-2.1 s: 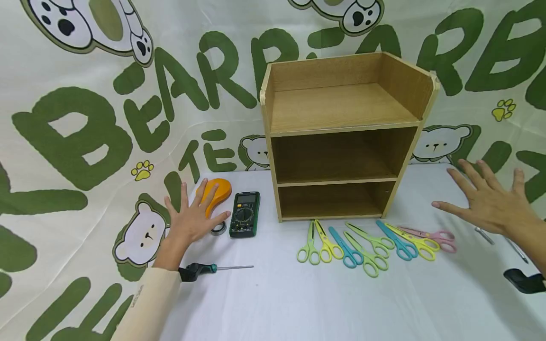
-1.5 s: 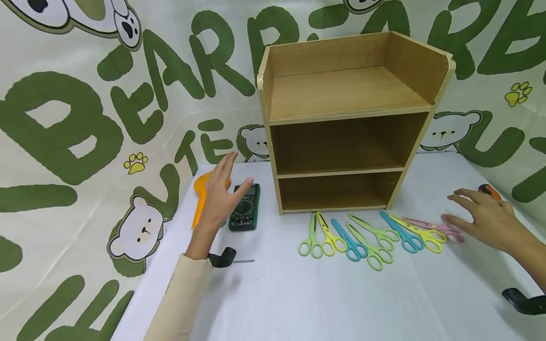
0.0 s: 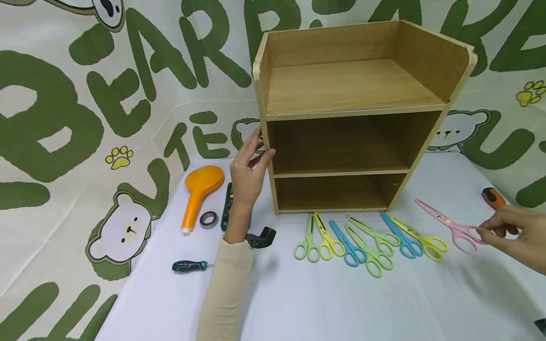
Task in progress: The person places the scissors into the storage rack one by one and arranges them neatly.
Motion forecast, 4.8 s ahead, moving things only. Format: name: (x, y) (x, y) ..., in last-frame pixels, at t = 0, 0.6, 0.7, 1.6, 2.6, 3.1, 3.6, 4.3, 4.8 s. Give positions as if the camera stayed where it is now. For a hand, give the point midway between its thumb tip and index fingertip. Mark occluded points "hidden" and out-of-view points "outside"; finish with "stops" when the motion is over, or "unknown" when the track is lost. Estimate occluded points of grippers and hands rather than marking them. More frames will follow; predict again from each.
pink scissors: (453, 225) (421, 181) (411, 165) (291, 101) (284, 100) stops
yellow scissors: (421, 238) (421, 238) (421, 238) (421, 238) (421, 238) (421, 238) (421, 238) (428, 241) (426, 228)
right hand: (484, 234) (458, 189) (450, 171) (312, 98) (338, 117) (406, 200) (434, 233) (443, 249) (446, 243)

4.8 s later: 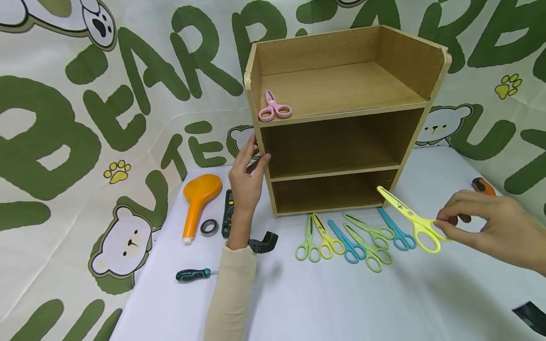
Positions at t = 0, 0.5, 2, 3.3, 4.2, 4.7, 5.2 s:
yellow scissors: (415, 220) (363, 139) (305, 100) stops
blue scissors: (398, 231) (398, 231) (398, 231) (395, 229) (393, 199) (358, 104) (336, 94)
right hand: (434, 233) (393, 147) (324, 96) (404, 238) (414, 211) (375, 106) (347, 92)

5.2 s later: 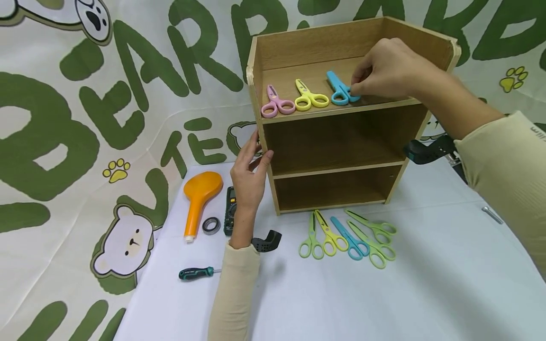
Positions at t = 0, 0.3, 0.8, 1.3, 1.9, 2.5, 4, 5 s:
light green scissors: (375, 226) (375, 226) (375, 226) (375, 226) (373, 226) (376, 231) (369, 83) (368, 87)
right hand: (352, 86) (353, 82) (379, 130) (383, 222) (380, 229) (388, 235) (388, 77) (378, 156)

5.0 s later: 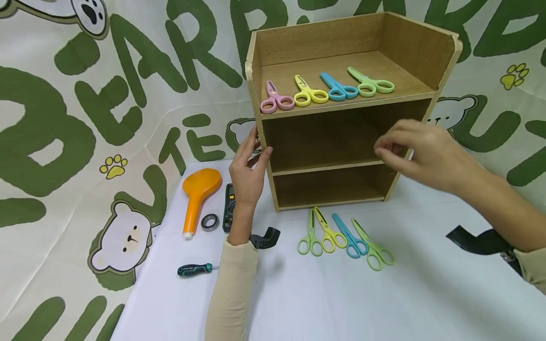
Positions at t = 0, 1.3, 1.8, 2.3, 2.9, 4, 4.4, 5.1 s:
light green scissors: (372, 246) (374, 249) (361, 219) (316, 170) (288, 155) (283, 155) stops
blue scissors: (351, 238) (351, 238) (351, 238) (351, 238) (351, 238) (351, 238) (348, 237) (348, 224)
right hand: (378, 153) (386, 256) (374, 228) (329, 174) (294, 159) (352, 236) (357, 246) (359, 235)

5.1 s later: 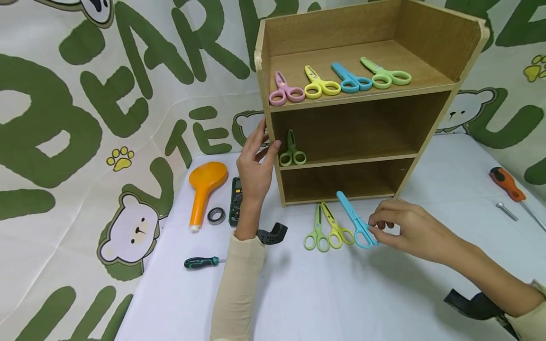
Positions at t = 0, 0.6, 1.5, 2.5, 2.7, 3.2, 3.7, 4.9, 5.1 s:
blue scissors: (357, 222) (331, 158) (316, 148) stops
yellow scissors: (336, 227) (336, 227) (336, 227) (335, 229) (335, 229) (345, 229) (357, 186) (342, 143) (342, 143)
right hand: (369, 233) (341, 165) (323, 150) (345, 236) (344, 236) (357, 237) (370, 197) (352, 145) (349, 151)

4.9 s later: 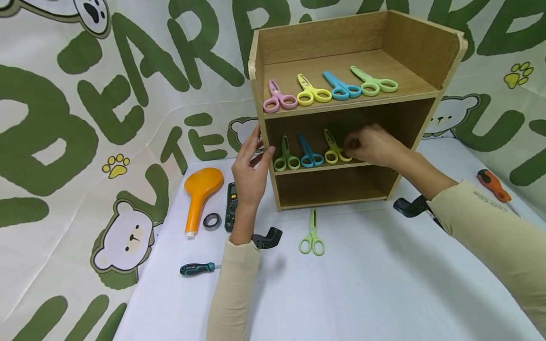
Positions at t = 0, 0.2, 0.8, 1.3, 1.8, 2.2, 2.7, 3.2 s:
light green scissors: (312, 235) (312, 235) (312, 235) (312, 235) (324, 242) (344, 244) (363, 206) (364, 143)
right hand: (344, 149) (341, 155) (328, 231) (317, 245) (334, 248) (357, 253) (377, 218) (377, 148)

